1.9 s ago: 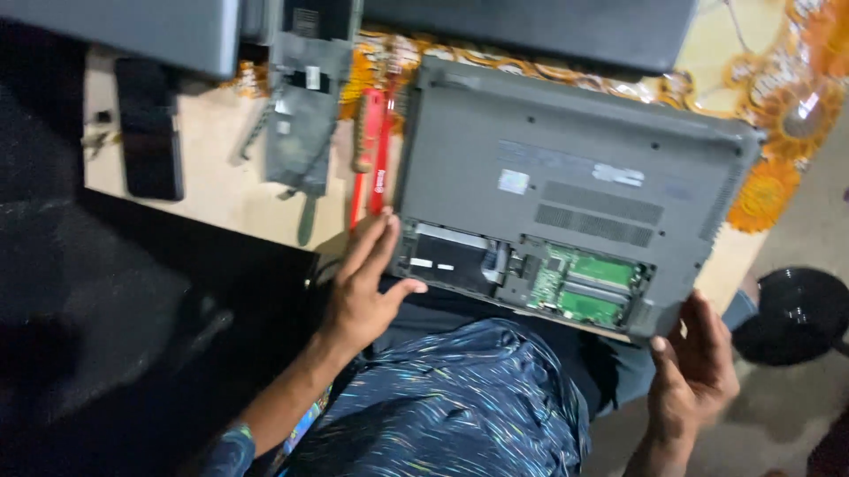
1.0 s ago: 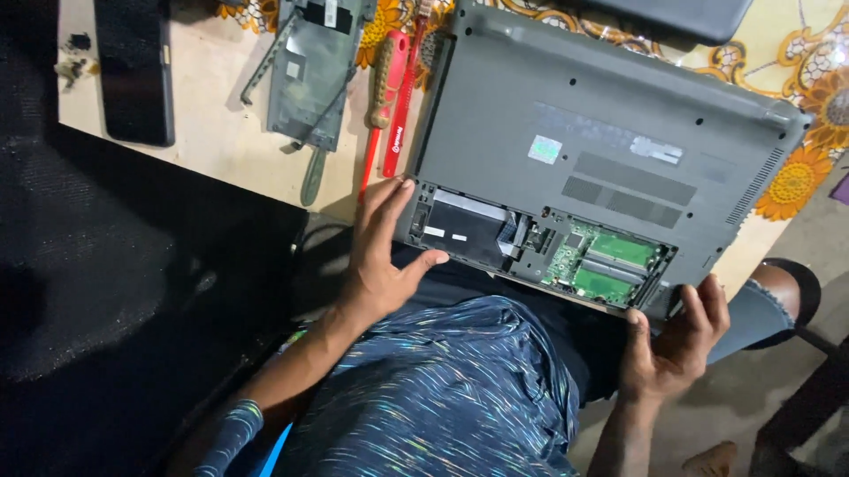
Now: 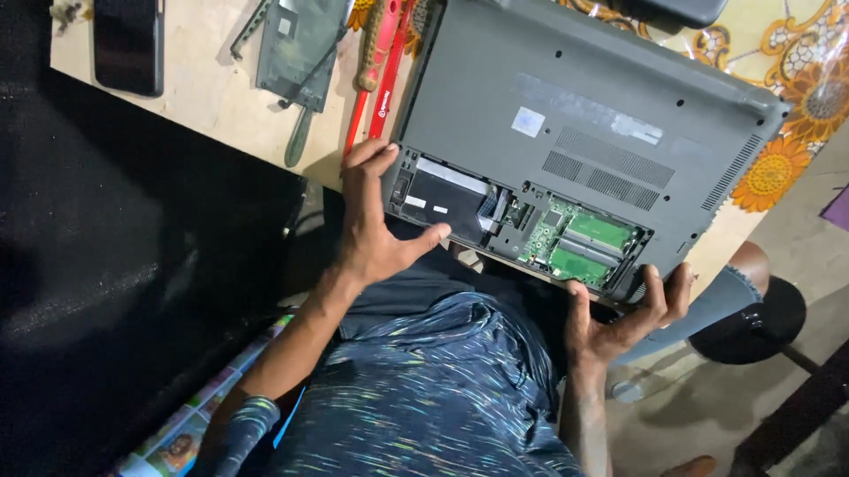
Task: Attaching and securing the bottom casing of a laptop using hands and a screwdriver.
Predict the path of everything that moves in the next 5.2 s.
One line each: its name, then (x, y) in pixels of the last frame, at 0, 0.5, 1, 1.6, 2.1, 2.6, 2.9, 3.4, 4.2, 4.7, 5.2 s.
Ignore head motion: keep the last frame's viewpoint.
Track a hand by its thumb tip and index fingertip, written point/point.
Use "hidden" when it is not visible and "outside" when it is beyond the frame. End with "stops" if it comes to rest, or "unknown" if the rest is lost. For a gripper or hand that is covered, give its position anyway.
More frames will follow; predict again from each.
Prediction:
drive bracket with clear plastic film: (281, 45) (281, 45) (281, 45) (281, 45) (287, 36) (272, 46) (342, 109) (452, 215) (449, 201) stops
left hand: (446, 225)/(398, 150) (499, 216)/(496, 206) (500, 212)/(495, 200) (451, 183)/(448, 179) (312, 82)/(307, 63) (259, 71)/(264, 70) (301, 122)/(314, 115) (446, 186)/(451, 171) (420, 182)/(413, 166) (407, 219)/(403, 203) (409, 215)/(408, 208)
right hand: (565, 283)/(650, 266) (581, 282)/(652, 268) (574, 278)/(646, 265) (570, 274)/(639, 263) (599, 287)/(640, 265) (621, 301)/(668, 288) (596, 271)/(643, 248) (499, 217)/(515, 190) (504, 193)/(505, 187) (505, 187)/(507, 186) (500, 186)/(516, 186)

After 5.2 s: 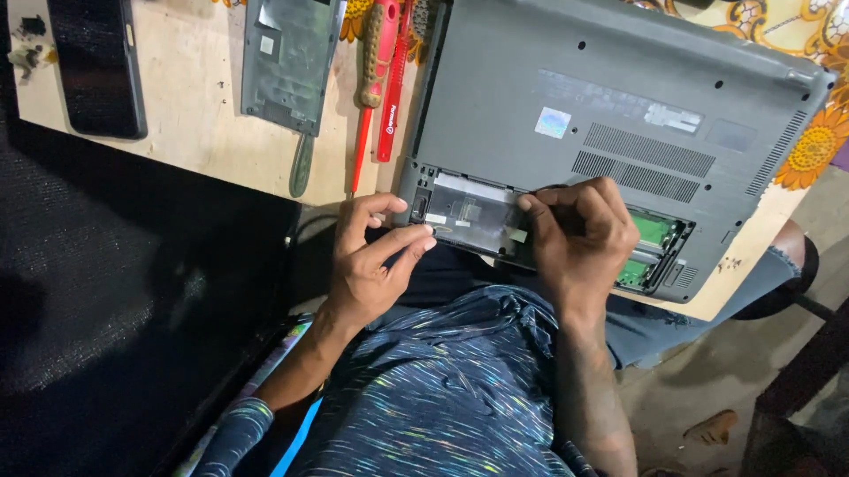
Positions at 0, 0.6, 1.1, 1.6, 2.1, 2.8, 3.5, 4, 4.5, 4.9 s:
left hand: (431, 238)/(429, 232) (430, 235)/(430, 235) (431, 234)/(430, 236) (431, 244)/(433, 239) (443, 262)/(463, 248) (434, 255)/(452, 249) (421, 243)/(431, 221) (420, 242)/(427, 218) (429, 234)/(432, 212) (442, 180)/(450, 164)
right hand: (524, 194)/(542, 193) (504, 259)/(510, 257) (507, 260)/(507, 260) (514, 268)/(511, 268) (513, 268)/(507, 264) (510, 268)/(509, 254) (505, 256)/(515, 240) (500, 252)/(509, 257) (506, 256)/(507, 258) (545, 205)/(543, 206)

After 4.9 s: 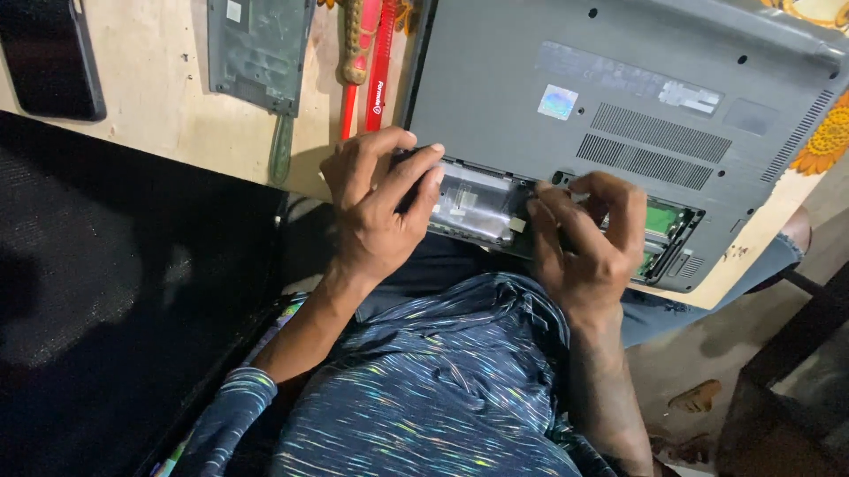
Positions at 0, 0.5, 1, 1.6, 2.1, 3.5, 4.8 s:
left hand: (435, 168)/(444, 151) (440, 152)/(439, 146) (455, 164)/(445, 141) (451, 179)/(446, 158) (476, 183)/(477, 172) (508, 168)/(512, 164) (492, 165)/(497, 160)
right hand: (547, 194)/(544, 195) (551, 185)/(540, 186) (545, 198)/(547, 187) (544, 192)/(543, 190) (549, 189)/(540, 196) (529, 223)/(530, 200) (523, 214)/(531, 182)

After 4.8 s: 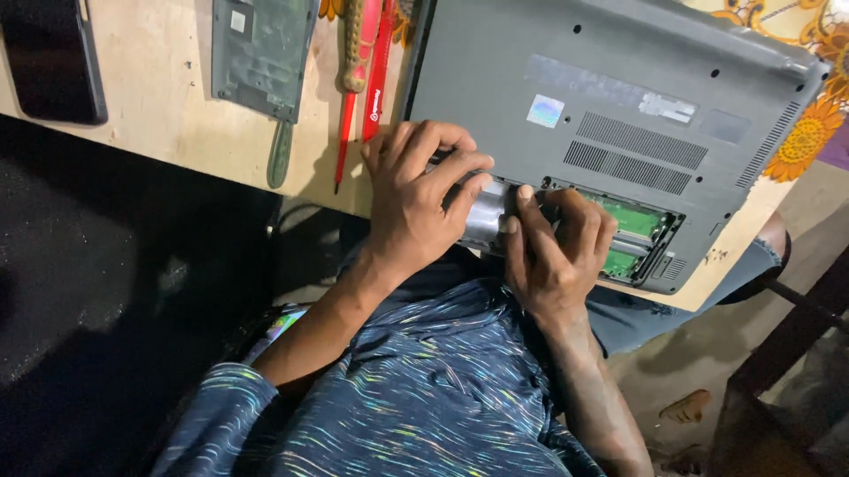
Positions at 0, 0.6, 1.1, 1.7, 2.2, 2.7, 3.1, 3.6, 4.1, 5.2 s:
drive bracket with clear plastic film: (478, 212) (449, 207) (458, 212) (459, 216) (473, 208) stops
grey laptop bottom cover panel: (264, 32) (264, 32) (264, 32) (264, 32) outside outside outside (638, 247) (595, 245) (577, 227)
left hand: (485, 168)/(489, 164) (411, 217)/(403, 191) (411, 221)/(412, 210) (351, 138)/(354, 127) (300, 98)/(198, 2) (286, 85)/outside (233, 113)/(271, 38) (420, 263)/(476, 265) (447, 262)/(454, 255) (428, 240)/(413, 183)
right hand: (515, 216)/(522, 185) (487, 239)/(513, 207) (480, 244)/(514, 203) (513, 235)/(534, 209) (516, 228)/(531, 207) (515, 228)/(531, 210) (516, 231)/(532, 211) (714, 293)/(792, 254) (695, 288)/(744, 274) (645, 270)/(709, 248)

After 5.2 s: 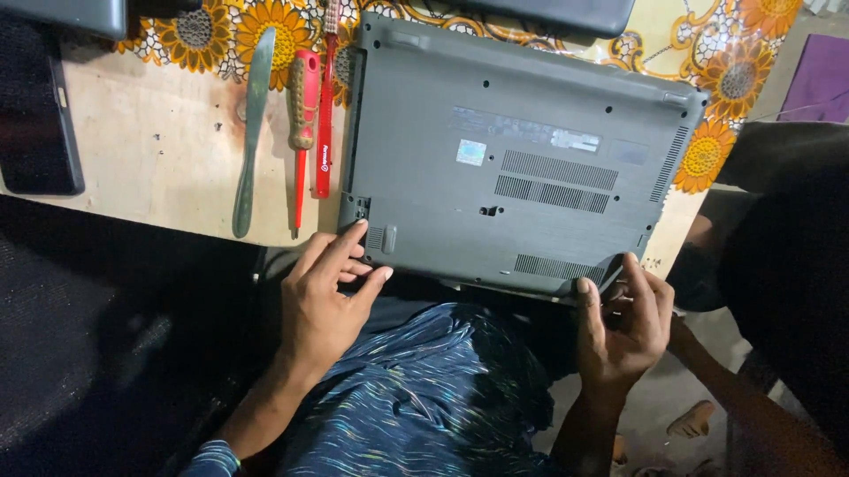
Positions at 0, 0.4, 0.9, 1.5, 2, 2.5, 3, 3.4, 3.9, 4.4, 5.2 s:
grey laptop bottom cover panel: (497, 249) (490, 242) (488, 240) (494, 247) (525, 276) (364, 170) (438, 173) (472, 248) (466, 251) (375, 267) (658, 294)
left hand: (385, 272)/(365, 223) (356, 255)/(355, 217) (351, 236)/(353, 194) (386, 233)/(369, 179) (493, 314)/(492, 232) (341, 208)/(325, 214) (378, 212)/(380, 200) (351, 247)/(335, 194) (359, 260)/(338, 189) (286, 241)/(268, 202) (456, 304)/(450, 232)
right hand: (584, 283)/(634, 257) (585, 277)/(635, 251) (582, 271)/(632, 241) (623, 278)/(652, 244) (655, 299)/(685, 277) (576, 305)/(583, 204) (616, 279)/(662, 246) (603, 269)/(632, 238) (587, 269)/(608, 246) (473, 376)/(463, 322) (463, 308)/(495, 281)

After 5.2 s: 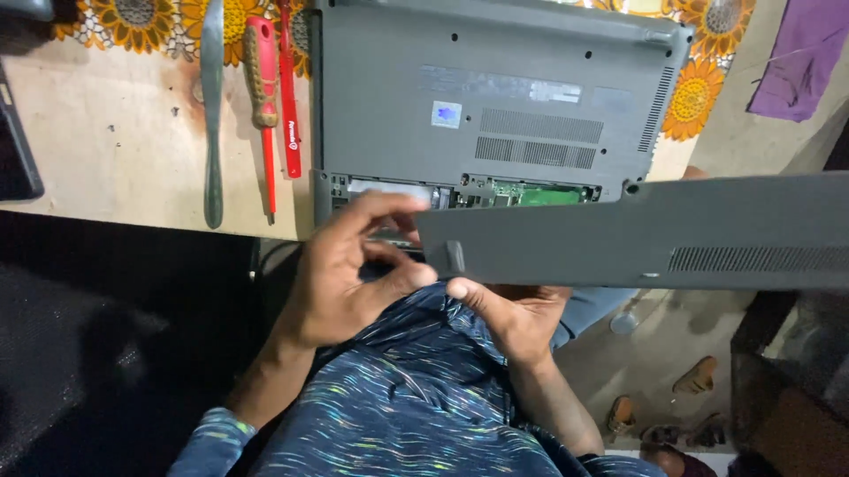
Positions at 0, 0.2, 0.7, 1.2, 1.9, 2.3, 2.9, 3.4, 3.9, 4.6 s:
grey laptop bottom cover panel: (643, 238) (622, 214) (489, 218) (478, 222) (480, 214) (484, 224) (479, 224) (468, 215) (466, 221) (462, 213)
left hand: (433, 273)/(422, 197) (420, 221)/(421, 181) (348, 215)/(334, 169) (348, 210)/(337, 176) (351, 193)/(341, 161) (357, 209)/(346, 180) (367, 253)/(335, 188) (357, 245)/(326, 181) (370, 254)/(340, 185) (364, 247)/(337, 185)
right hand: (447, 279)/(476, 247) (511, 267)/(556, 270) (595, 233)/(660, 184) (568, 239)/(638, 197) (579, 234)/(647, 198) (581, 241)/(648, 210) (569, 236)/(623, 198) (518, 265)/(572, 199) (528, 265)/(558, 211) (526, 262)/(551, 205)

